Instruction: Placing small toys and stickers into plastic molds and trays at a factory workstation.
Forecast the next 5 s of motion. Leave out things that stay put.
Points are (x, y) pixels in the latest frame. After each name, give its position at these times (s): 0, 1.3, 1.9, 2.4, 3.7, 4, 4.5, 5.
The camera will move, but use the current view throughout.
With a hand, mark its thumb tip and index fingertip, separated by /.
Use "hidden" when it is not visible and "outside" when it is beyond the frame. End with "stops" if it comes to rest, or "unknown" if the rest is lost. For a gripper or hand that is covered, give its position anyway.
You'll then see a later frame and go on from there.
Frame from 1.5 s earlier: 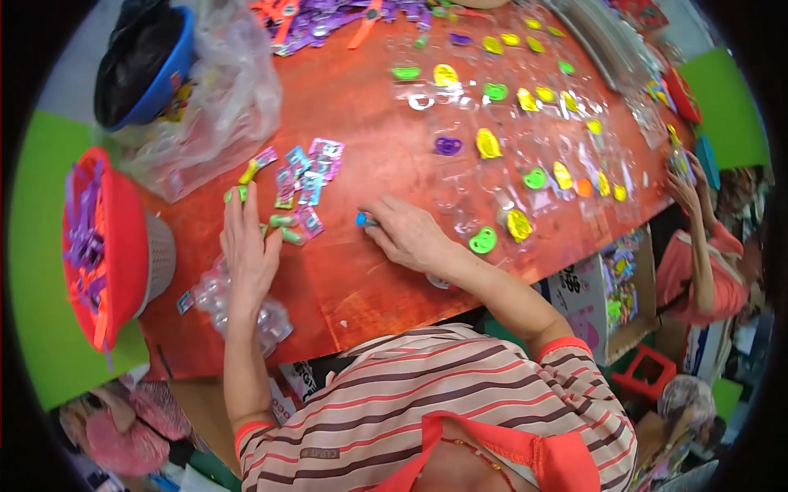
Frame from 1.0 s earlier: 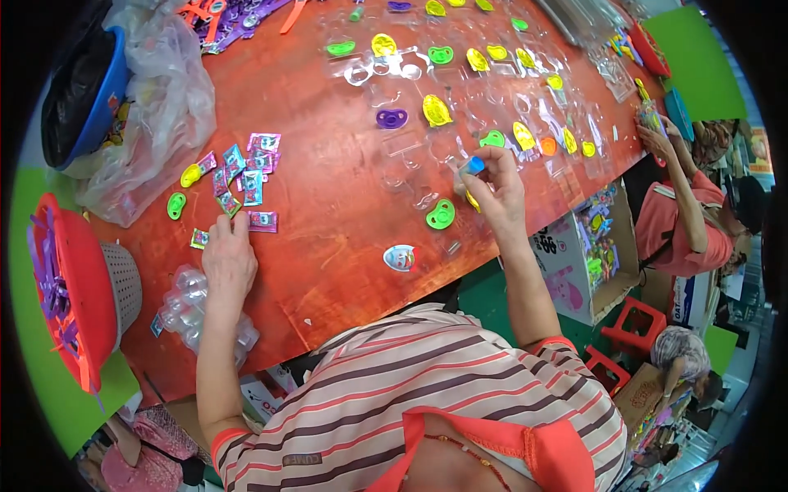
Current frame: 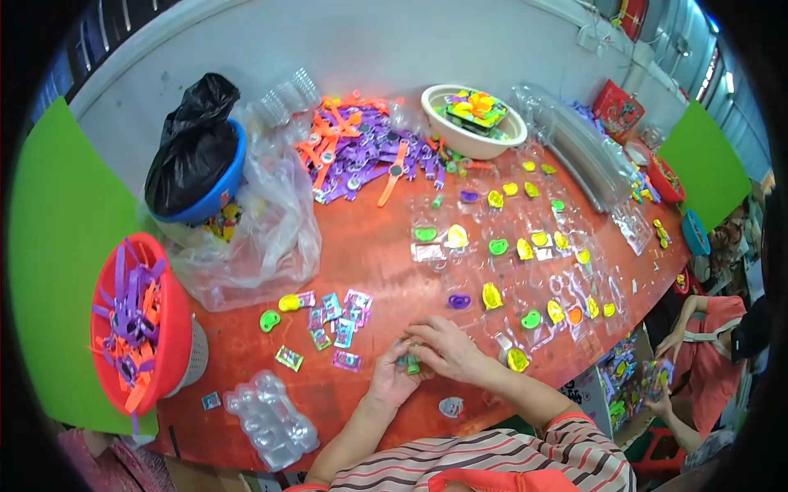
bunch of small green toys: (410, 363) (298, 236) (264, 251) (237, 264) (237, 264) (237, 264) hidden hidden
stack of clear plastic trays: (271, 419) (271, 419) (271, 419) (282, 413) (295, 463) (293, 448) (293, 428) (308, 425)
pile of sticker packets: (336, 317) (336, 317) (336, 317) (336, 317) (251, 339) stops
translucent plastic bag of toys: (259, 234) (259, 234) (259, 234) (259, 234) (259, 234) (247, 242) (230, 232) (235, 241)
left hand: (405, 345)/(414, 332) (288, 224)/(282, 217) (243, 231)/(230, 226) (246, 427)/(228, 410) (256, 444)/(260, 417) (259, 426)/(265, 399) (257, 408)/(268, 398) (253, 402)/(279, 388)
right hand: (414, 351)/(410, 332) (381, 297)/(367, 279) (361, 345)/(346, 331) (294, 403)/(281, 369) (254, 322)/(249, 286) (262, 287)/(269, 250) (232, 284)/(226, 252) (324, 209)/(338, 186)

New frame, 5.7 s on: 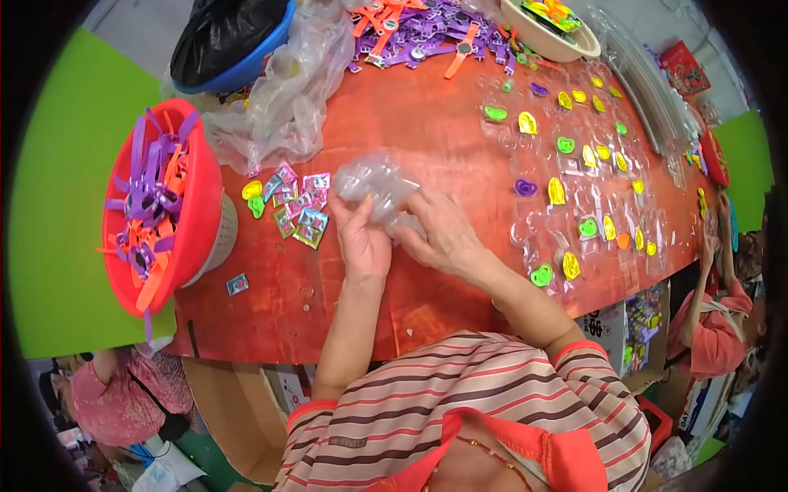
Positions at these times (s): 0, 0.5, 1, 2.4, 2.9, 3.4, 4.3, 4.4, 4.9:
stack of clear plastic trays: (379, 194) (414, 239) (453, 220) (402, 238) (440, 207) (449, 217) (458, 276) (450, 276) (454, 268)
thin stack of clear plastic trays: hidden hidden (380, 263) (322, 260) stops
left hand: (371, 197)/(344, 170) (412, 235)/(366, 186) (371, 252)/(337, 200) (354, 228)/(378, 214) (403, 245)/(398, 203) (427, 206)/(423, 171) (424, 261)/(427, 232) (418, 265)/(418, 239) (451, 298)/(449, 254)
right hand: (401, 228)/(402, 206) (425, 238)/(421, 237) (488, 207)/(473, 206) (480, 251)/(457, 234) (459, 234)/(460, 229) (455, 208)/(447, 188) (435, 265)/(435, 254) (445, 273)/(443, 260) (491, 281)/(496, 259)

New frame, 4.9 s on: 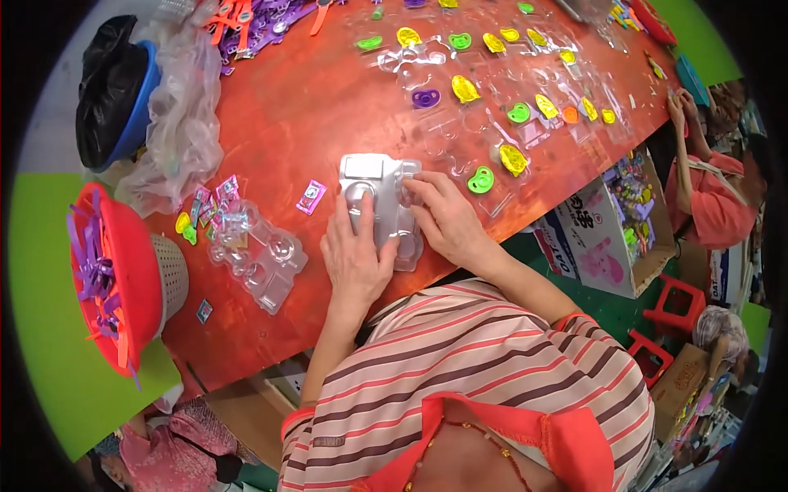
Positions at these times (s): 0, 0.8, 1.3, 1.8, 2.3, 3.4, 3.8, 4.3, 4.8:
stack of clear plastic trays: (382, 209) (365, 210) (335, 228) (332, 234) (341, 240) (304, 254) (332, 249) (334, 244) (311, 192)
clear plastic tray: hidden hidden hidden hidden hidden (375, 54) (302, 79) (309, 64) (296, 65)
left hand: (390, 241)/(366, 198) (345, 237)/(336, 210) (316, 223)/(295, 178) (307, 216)/(295, 182) (319, 216)/(291, 176) (265, 286)/(240, 245) (294, 286)/(284, 245) (295, 273)/(288, 237) (312, 205)/(262, 166)
right hand: (419, 207)/(414, 183) (397, 183)/(383, 171) (331, 221)/(330, 215) (324, 214)/(323, 220) (327, 213)/(317, 212) (420, 36)/(412, 43) (338, 87)/(328, 84) (318, 83)/(311, 69) (298, 199)/(306, 199)

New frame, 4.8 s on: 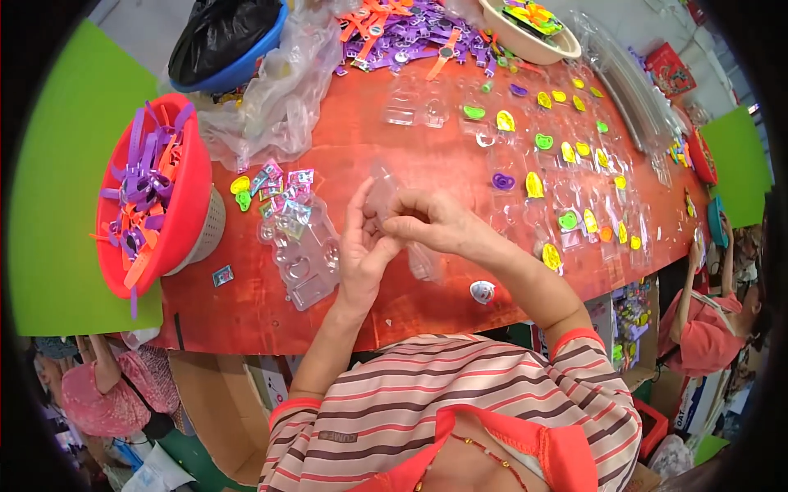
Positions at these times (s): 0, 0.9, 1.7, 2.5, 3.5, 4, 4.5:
stack of clear plastic trays: (401, 221) (407, 243) (406, 249) (403, 240) (414, 237) (413, 237) (397, 240)
left hand: (400, 233)/(366, 179) (409, 247)/(381, 185) (384, 229)/(374, 187) (381, 224)/(373, 185) (408, 254)/(405, 225) (409, 251)/(406, 225) (369, 255)/(377, 234)
right hand: (391, 223)/(391, 225) (411, 223)/(403, 231) (406, 229)/(395, 221) (411, 265)/(412, 262) (426, 249)/(417, 258) (423, 247)/(414, 255) (455, 238)/(451, 245)

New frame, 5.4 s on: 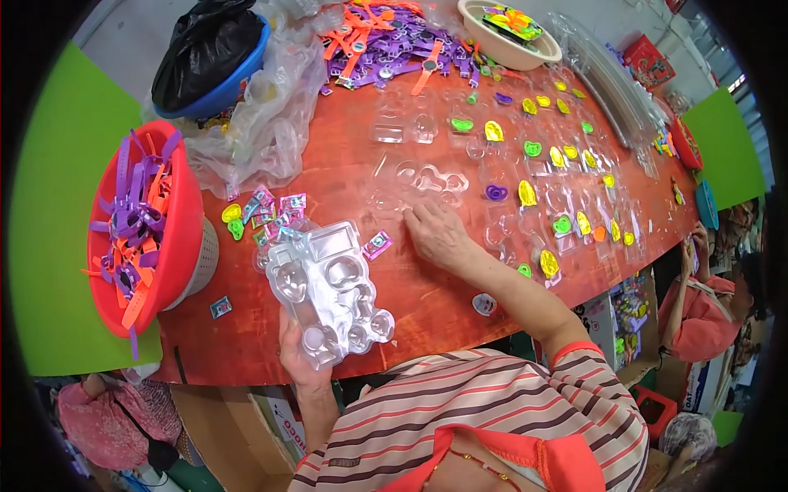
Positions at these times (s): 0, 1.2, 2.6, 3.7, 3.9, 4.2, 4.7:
stack of clear plastic trays: (327, 293) (331, 279) (334, 238) (358, 251) (359, 258) (356, 256) (277, 294)
clear plastic tray: (405, 119) (399, 101) (417, 102) stops
clear plastic tray: (416, 187) (420, 167) stops
left hand: (289, 323)/(298, 286) (292, 307)/(299, 271) (325, 254)/(321, 229) (369, 280)/(356, 246) (355, 285)/(353, 253) (363, 291)/(359, 266) (260, 352)/(244, 305)
right hand: (416, 227)/(412, 217) (399, 134)/(407, 126) (353, 249)/(353, 243) (370, 268)/(368, 267) (392, 249)/(385, 258) (378, 283)/(378, 273) (489, 245)/(486, 240)

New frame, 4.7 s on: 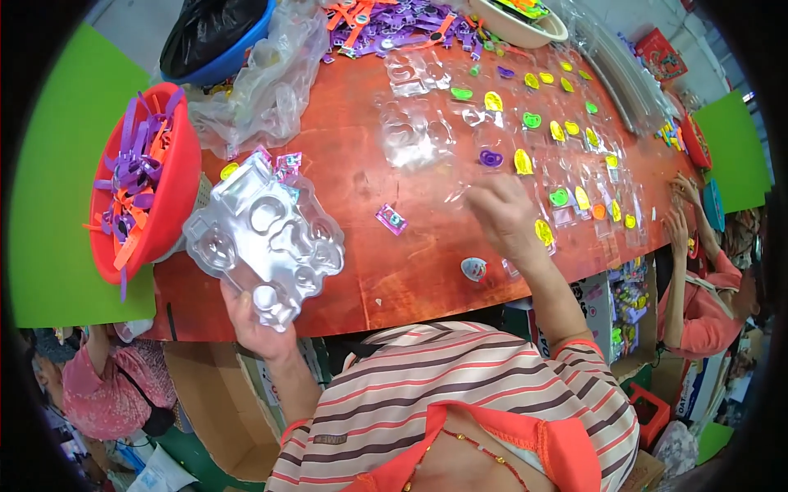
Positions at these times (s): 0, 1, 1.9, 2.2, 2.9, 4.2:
stack of clear plastic trays: (262, 240) (316, 221) (345, 189) (372, 181) (275, 229) (267, 231)
clear plastic tray: hidden hidden hidden hidden (358, 99) (372, 86)
translucent plastic bag of toys: (261, 96) (261, 96) (261, 96) (261, 96) (261, 96) (263, 65)
left hand: (240, 296)/(230, 251) (310, 257)/(307, 221) (338, 221)/(336, 193) (361, 230)/(340, 197) (241, 270)/(239, 243) (242, 272)/(244, 246)
right hand: (477, 202)/(474, 195) (393, 247)/(380, 230) (364, 247)/(359, 245) (372, 239)/(368, 242) (383, 96)/(376, 90) (258, 105)/(252, 100)

